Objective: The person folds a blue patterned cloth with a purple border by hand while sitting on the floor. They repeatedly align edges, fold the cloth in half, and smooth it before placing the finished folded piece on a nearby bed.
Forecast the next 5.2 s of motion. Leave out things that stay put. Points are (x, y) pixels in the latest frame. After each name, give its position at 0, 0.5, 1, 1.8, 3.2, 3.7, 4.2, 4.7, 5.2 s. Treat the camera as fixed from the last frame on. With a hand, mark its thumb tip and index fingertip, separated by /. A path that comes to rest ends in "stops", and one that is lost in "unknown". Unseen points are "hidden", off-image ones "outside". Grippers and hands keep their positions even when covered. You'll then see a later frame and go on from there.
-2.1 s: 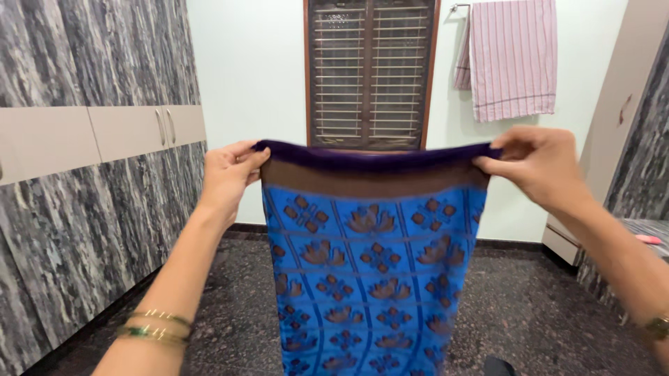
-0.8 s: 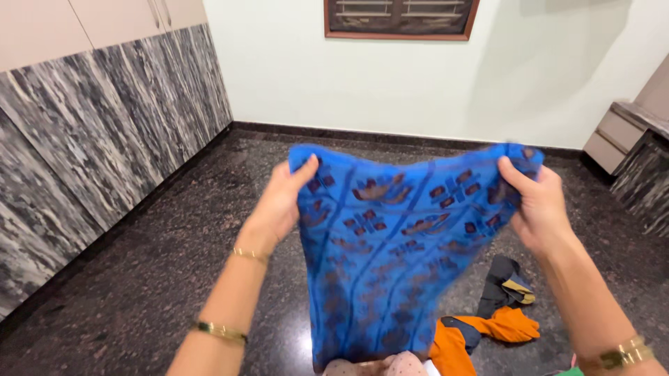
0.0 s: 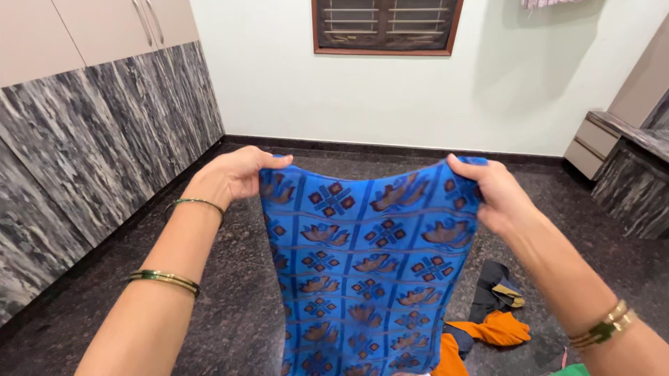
blue patterned cloth with purple border: (366, 266) (362, 248) (342, 267) (320, 268) (313, 271) (317, 258) (277, 246) (112, 179) outside
left hand: (293, 156)/(293, 165) (280, 179)/(289, 178) (248, 201)/(247, 194) (235, 204)/(241, 176) (219, 201)/(226, 187) (231, 203)/(232, 176) (198, 215)/(200, 193) outside outside
right hand: (447, 154)/(443, 166) (439, 154)/(436, 162) (412, 142)/(409, 162) (391, 168)/(385, 182) (385, 204)/(380, 176) (393, 192)/(385, 168) (352, 184)/(344, 169) (175, 128)/(160, 110) outside

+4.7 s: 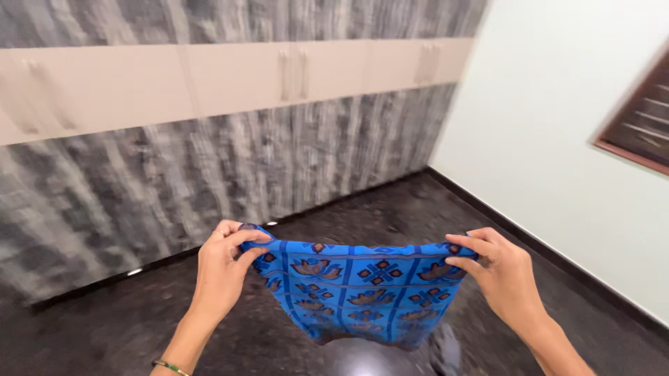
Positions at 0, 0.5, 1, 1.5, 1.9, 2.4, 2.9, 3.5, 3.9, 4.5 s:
blue patterned cloth with purple border: (364, 290) (241, 237) (120, 245) outside outside hidden outside outside outside outside
left hand: (263, 251)/(264, 238) (128, 229)/(126, 221) outside unknown
right hand: (454, 263)/(453, 234) (299, 171)/(296, 159) (169, 158)/(164, 148) outside outside unknown

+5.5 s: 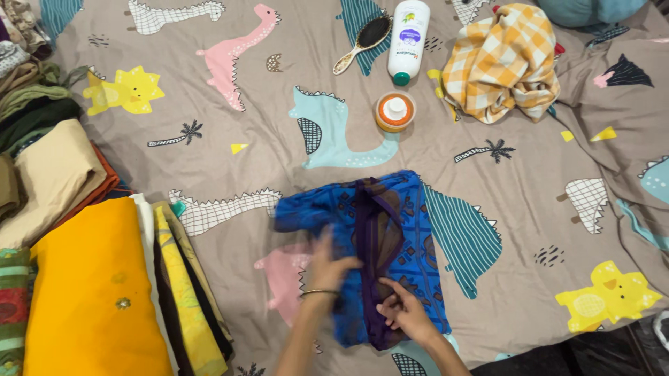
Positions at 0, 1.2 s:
blue patterned cloth with purple border: (376, 256) (419, 214)
left hand: (359, 265)/(331, 225) (402, 253)/(397, 251)
right hand: (384, 309)/(384, 281) (433, 234)/(420, 237)

